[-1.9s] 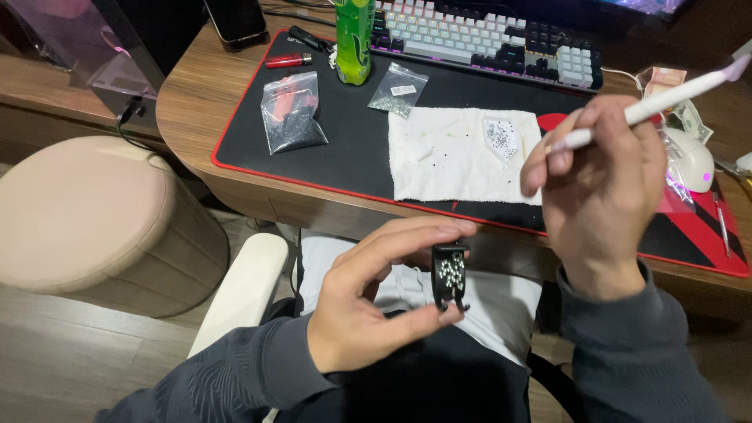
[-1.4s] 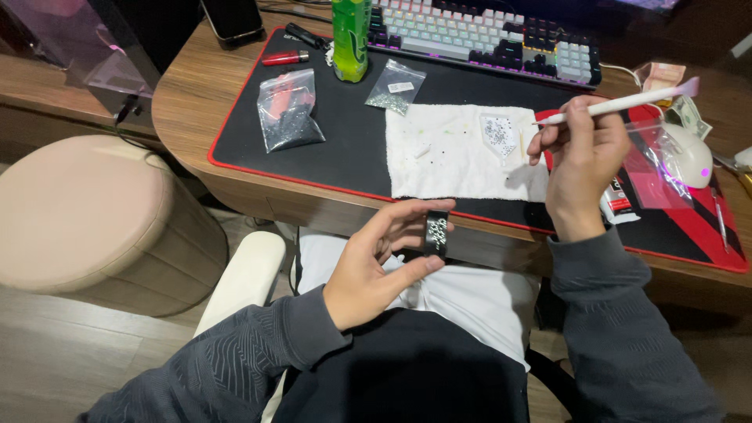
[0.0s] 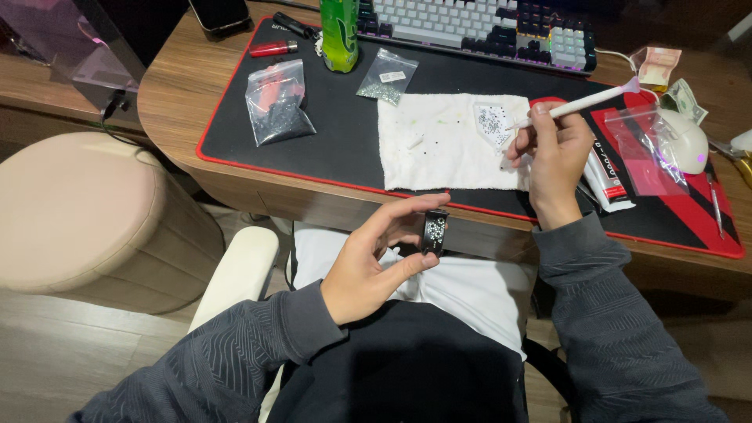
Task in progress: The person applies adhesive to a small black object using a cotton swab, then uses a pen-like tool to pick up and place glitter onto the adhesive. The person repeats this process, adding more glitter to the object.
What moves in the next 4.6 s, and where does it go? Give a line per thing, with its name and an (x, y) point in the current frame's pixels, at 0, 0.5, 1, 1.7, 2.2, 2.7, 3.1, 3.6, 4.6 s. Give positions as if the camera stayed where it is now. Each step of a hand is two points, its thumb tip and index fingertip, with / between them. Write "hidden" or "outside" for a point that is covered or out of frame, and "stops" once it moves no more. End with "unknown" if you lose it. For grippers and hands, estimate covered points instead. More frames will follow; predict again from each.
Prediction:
white picker pen with pink end: (576, 106) (575, 103) (575, 103) (573, 104) (572, 104) (570, 104) (568, 104) (567, 105) (548, 134)
left hand: (436, 258)/(436, 205) (437, 258)/(437, 209) (437, 258)/(435, 209) (438, 257)/(434, 207) (438, 257)/(433, 207) (434, 255)/(423, 200) (431, 255)/(423, 199) (428, 254)/(422, 200) (437, 266)/(423, 207)
right hand: (536, 105)/(532, 111) (534, 104)/(531, 116) (534, 105)/(531, 116) (532, 105)/(527, 114) (531, 105)/(525, 114) (528, 106)/(524, 115) (527, 105)/(524, 114) (526, 105)/(522, 114) (533, 120)/(527, 110)

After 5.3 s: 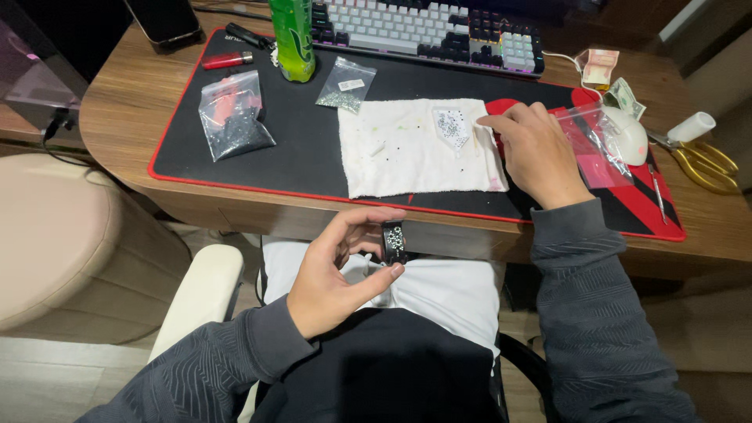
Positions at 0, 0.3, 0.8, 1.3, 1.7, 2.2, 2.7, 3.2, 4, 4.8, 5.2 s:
small black clip with rhinestones: (394, 243) (395, 244) (393, 245) (396, 258) stops
white picker pen with pink end: (493, 155) (493, 158) hidden hidden hidden hidden hidden hidden (521, 126) (507, 103) (495, 100)
left hand: (402, 271)/(387, 216) (403, 270)/(389, 216) (403, 273)/(385, 219) (408, 285)/(392, 232) (407, 284)/(391, 232) (405, 283)/(393, 232) (406, 284)/(396, 233) (408, 286)/(393, 231) (400, 282)/(397, 230) (399, 285)/(405, 235) (401, 287)/(406, 236)
right hand: (506, 138)/(485, 128) (495, 136)/(489, 125) (474, 141)/(474, 128) (474, 142)/(473, 130) (473, 142)/(474, 131) (471, 141)/(473, 131) (472, 141)/(473, 132) (473, 141)/(473, 133) (526, 116)/(511, 109) (470, 111)/(468, 116) (461, 114)/(462, 120)

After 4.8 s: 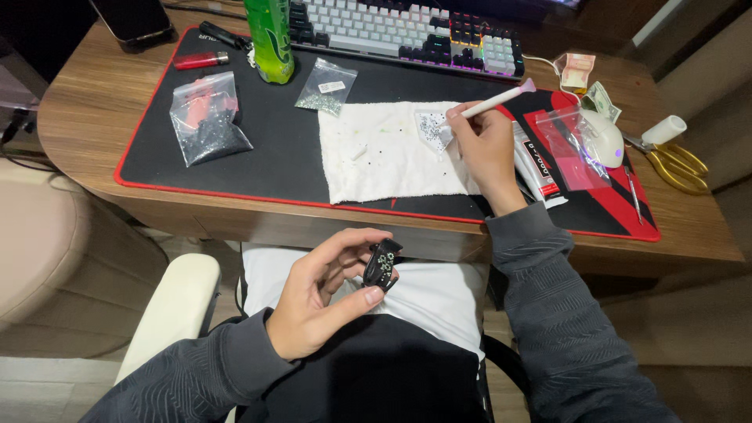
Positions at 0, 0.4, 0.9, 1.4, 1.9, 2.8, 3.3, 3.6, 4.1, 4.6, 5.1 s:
small black clip with rhinestones: (381, 266) (382, 266) (381, 266) (378, 264) (372, 258) (374, 259) (376, 260) (376, 258) (369, 256) (365, 301) (359, 306)
white picker pen with pink end: (488, 105) (475, 101) (476, 101) (479, 102) (516, 82) (517, 81) (530, 74) (518, 79) (528, 82) (523, 238) (521, 245)
left hand: (380, 291)/(386, 239) (382, 293)/(387, 240) (381, 292)/(387, 239) (376, 289)/(384, 238) (359, 276)/(385, 235) (364, 279)/(386, 237) (366, 279)/(387, 236) (364, 278)/(385, 236) (348, 277)/(384, 229) (335, 336)/(390, 263) (323, 335)/(395, 263)
right hand: (451, 112)/(449, 117) (443, 115)/(443, 122) (444, 115)/(444, 122) (445, 113)/(445, 120) (499, 79)/(493, 96) (529, 65)/(513, 80) (544, 57)/(525, 74) (536, 62)/(514, 74) (493, 82)/(478, 99) (447, 268)/(429, 257) (419, 285)/(409, 278)

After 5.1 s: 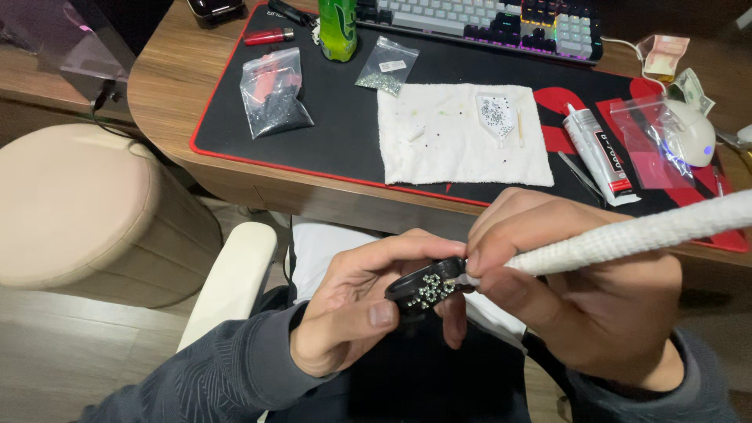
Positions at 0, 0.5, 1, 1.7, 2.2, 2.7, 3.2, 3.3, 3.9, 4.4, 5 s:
small black clip with rhinestones: (428, 287) (426, 286) (425, 286) (425, 285) (424, 285) (425, 284) (425, 284) (424, 285) (428, 283) (428, 283) (413, 282)
white picker pen with pink end: (617, 240) (615, 242) (612, 244) (609, 236) (605, 237) (606, 236) (605, 232) (604, 233) (596, 207) (594, 199) (588, 231)
left hand: (395, 310)/(464, 248) (391, 301)/(462, 246) (392, 304)/(462, 247) (393, 304)/(461, 248) (391, 305)/(459, 246) (392, 307)/(458, 245) (392, 307)/(459, 248) (393, 306)/(460, 247) (403, 307)/(456, 245) (402, 306)/(459, 244) (372, 277)/(454, 260)
right hand: (495, 271)/(481, 264) (505, 269)/(488, 259) (492, 268)/(481, 262) (492, 267)/(482, 261) (489, 268)/(479, 262) (486, 266)/(474, 263) (487, 267)/(475, 264) (489, 268)/(475, 262) (474, 257)/(470, 262) (479, 255)/(476, 254) (483, 267)/(472, 259)

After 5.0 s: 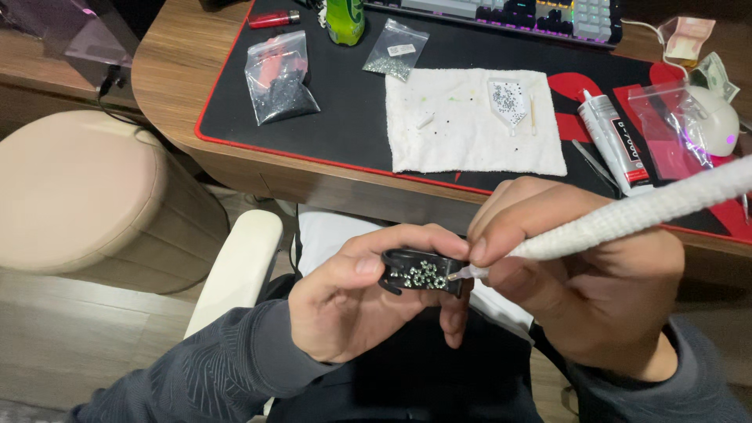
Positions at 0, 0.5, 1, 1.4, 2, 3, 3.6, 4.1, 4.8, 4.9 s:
small black clip with rhinestones: (422, 273) (422, 268) (424, 266) (425, 266) (425, 266) (439, 284) (439, 280) (427, 278) (442, 290) (443, 290)
white picker pen with pink end: (611, 222) (605, 225) (599, 210) (599, 209) (599, 206) (623, 129) (616, 116) (597, 70) (574, 68) (575, 67)
left hand: (380, 267)/(464, 251) (382, 252)/(464, 250) (387, 251)/(461, 247) (385, 251)/(458, 245) (386, 251)/(462, 245) (444, 308)/(439, 250) (444, 304)/(438, 246) (421, 292)/(431, 251) (434, 314)/(448, 263) (437, 315)/(449, 263)
right hand: (497, 259)/(484, 251) (489, 254)/(480, 249) (485, 253)/(477, 247) (484, 251)/(476, 245) (496, 242)/(483, 235) (561, 145)/(531, 160) (554, 130)/(527, 146) (546, 81)/(545, 83) (533, 83)/(533, 95) (534, 81)/(534, 95)

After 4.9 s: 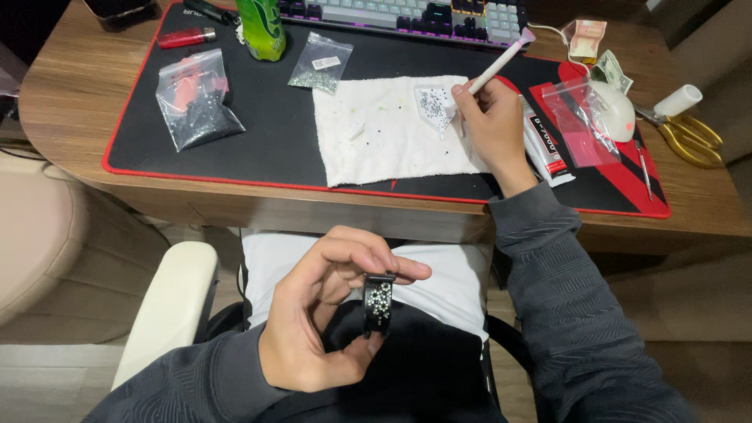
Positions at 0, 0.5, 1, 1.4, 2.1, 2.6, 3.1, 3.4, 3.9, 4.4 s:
small black clip with rhinestones: (377, 304) (379, 303) (376, 298) (354, 281) (354, 293) stops
white picker pen with pink end: (491, 71) (490, 70) (509, 64) (436, 97) (499, 190) stops
left hand: (375, 330)/(378, 276) (373, 327)/(381, 275) (377, 326)/(374, 271) (363, 315)/(354, 244) (367, 318)/(353, 250) stops
right hand: (457, 86)/(459, 98) (457, 86)/(460, 98) (470, 75)/(469, 81) (437, 92)/(430, 122) (408, 224)/(412, 230) (396, 229)/(403, 238) (390, 236)/(399, 241) stops

